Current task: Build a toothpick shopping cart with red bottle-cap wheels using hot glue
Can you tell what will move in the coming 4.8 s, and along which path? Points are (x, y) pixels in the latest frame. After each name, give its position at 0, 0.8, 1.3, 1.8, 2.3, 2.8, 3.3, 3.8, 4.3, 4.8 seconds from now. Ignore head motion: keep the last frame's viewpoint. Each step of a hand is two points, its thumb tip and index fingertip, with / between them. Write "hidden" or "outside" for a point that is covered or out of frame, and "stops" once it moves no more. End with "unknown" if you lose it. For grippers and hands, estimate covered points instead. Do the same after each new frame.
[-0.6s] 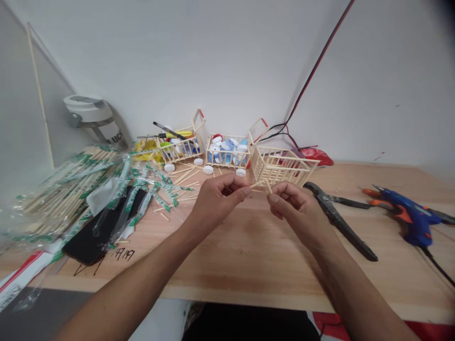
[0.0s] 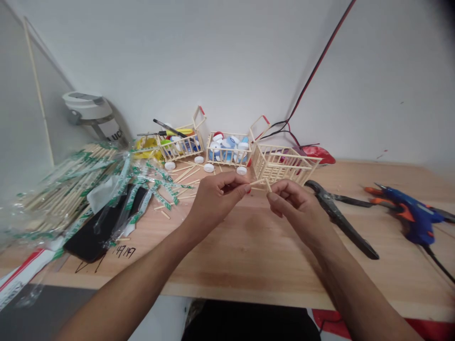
L-shaped glued wooden stick piece: (263, 183) (260, 184) (259, 184) (258, 185) (258, 183) (259, 182) (260, 185) (260, 190) stops
right hand: (267, 193)/(272, 198) (263, 196)/(270, 202) (262, 196)/(268, 202) (263, 197)/(268, 203) (265, 195)/(268, 199) (275, 188)/(268, 201) (276, 186)/(265, 197) (266, 192)/(262, 203) (265, 193)/(265, 204) (264, 195)/(263, 204)

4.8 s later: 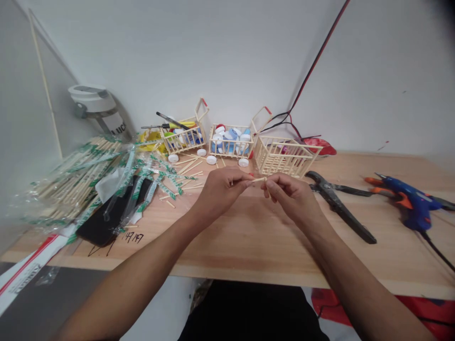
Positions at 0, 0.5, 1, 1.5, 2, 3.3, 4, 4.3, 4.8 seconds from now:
L-shaped glued wooden stick piece: (261, 179) (261, 180) (262, 179) (260, 180) (262, 180) (282, 177) (277, 179) (272, 180) (268, 181)
left hand: (253, 182)/(259, 184) (253, 182)/(258, 184) (249, 181)/(256, 182) (251, 183)/(257, 184) (254, 182)/(260, 184) (270, 182)/(276, 183) (263, 184)/(270, 185) (259, 185)/(265, 184) (258, 187)/(259, 189)
right hand: (266, 182)/(264, 191) (265, 183)/(264, 192) (269, 178)/(261, 189) (264, 183)/(262, 191) (267, 182)/(267, 193) (290, 181)/(284, 190) (288, 180)/(283, 194) (282, 183)/(276, 192) (273, 189)/(269, 188)

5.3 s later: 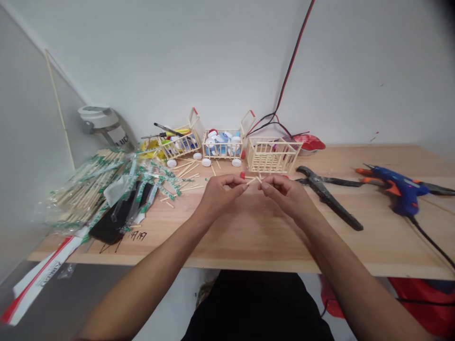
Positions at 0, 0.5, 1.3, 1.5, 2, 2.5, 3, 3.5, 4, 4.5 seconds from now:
L-shaped glued wooden stick piece: (254, 180) (254, 183) (252, 185) (252, 186) (250, 187) (250, 188) (250, 190) (249, 191) (230, 189) (220, 175)
left hand: (247, 186)/(248, 188) (249, 192)/(251, 189) (252, 190)/(250, 192) (252, 191)/(251, 193) (255, 189)/(250, 193) (253, 183)/(249, 198) (252, 186)/(248, 200) (249, 187)/(245, 201) (231, 177)/(232, 189) (208, 157)/(216, 165)
right hand: (261, 185)/(264, 192) (261, 187)/(260, 192) (261, 188)/(260, 193) (261, 188)/(261, 194) (260, 189)/(260, 194) (260, 189)/(261, 196) (259, 191)/(261, 199) (257, 191)/(256, 198) (265, 181)/(260, 189) (257, 192)/(254, 195)

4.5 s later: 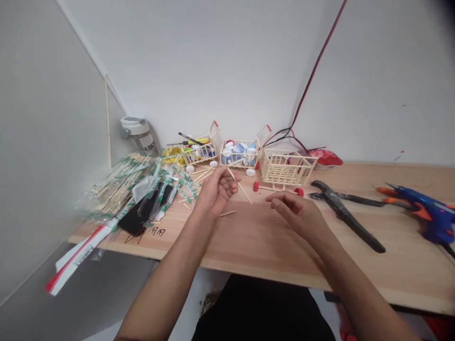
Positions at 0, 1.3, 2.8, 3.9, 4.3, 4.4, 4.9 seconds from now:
L-shaped glued wooden stick piece: (237, 182) (251, 195) (262, 220) (263, 220) (265, 221) (265, 220) (259, 218)
left hand: (227, 165)/(234, 173) (243, 177)/(248, 186) (268, 202)/(267, 212) (270, 201)/(271, 214) (262, 194)/(273, 216) (265, 201)/(273, 215) (272, 210)/(268, 221)
right hand: (272, 200)/(268, 203) (272, 195)/(269, 197) (279, 202)/(277, 206) stops

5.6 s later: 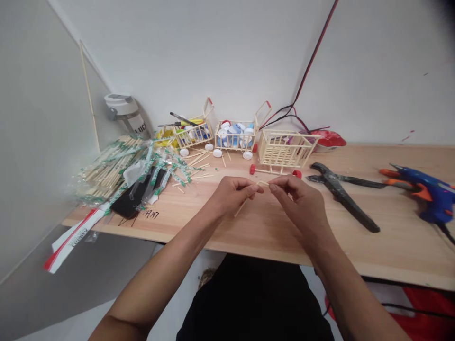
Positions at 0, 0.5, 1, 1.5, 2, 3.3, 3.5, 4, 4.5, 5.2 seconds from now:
left hand: (260, 187)/(263, 191) (262, 186)/(265, 192) (259, 184)/(264, 194) (259, 185)/(264, 191) (257, 186)/(263, 194) (254, 189)/(259, 197) (253, 190)/(259, 196) (254, 186)/(252, 202) (252, 194)/(255, 194) (251, 194)/(254, 198)
right hand: (272, 186)/(270, 189) (271, 185)/(269, 188) (273, 184)/(271, 192) (272, 184)/(271, 194) (271, 186)/(270, 193) (266, 191)/(263, 195) stops

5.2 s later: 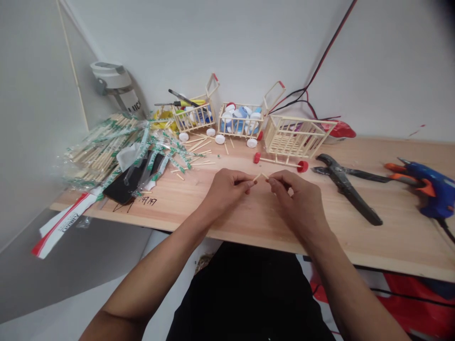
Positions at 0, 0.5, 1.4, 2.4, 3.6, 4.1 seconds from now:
L-shaped glued wooden stick piece: (259, 177) (258, 176) (324, 133) (334, 117) hidden hidden
left hand: (256, 183)/(259, 187) (254, 182)/(256, 188) (305, 129)/(300, 137) (324, 113)/(317, 122) (329, 113)/(318, 122) (283, 102)/(292, 104)
right hand: (272, 181)/(268, 184) (270, 180)/(266, 182) (348, 146)/(332, 146) (355, 122)/(341, 119) (330, 116)/(324, 122) (331, 118)/(325, 123)

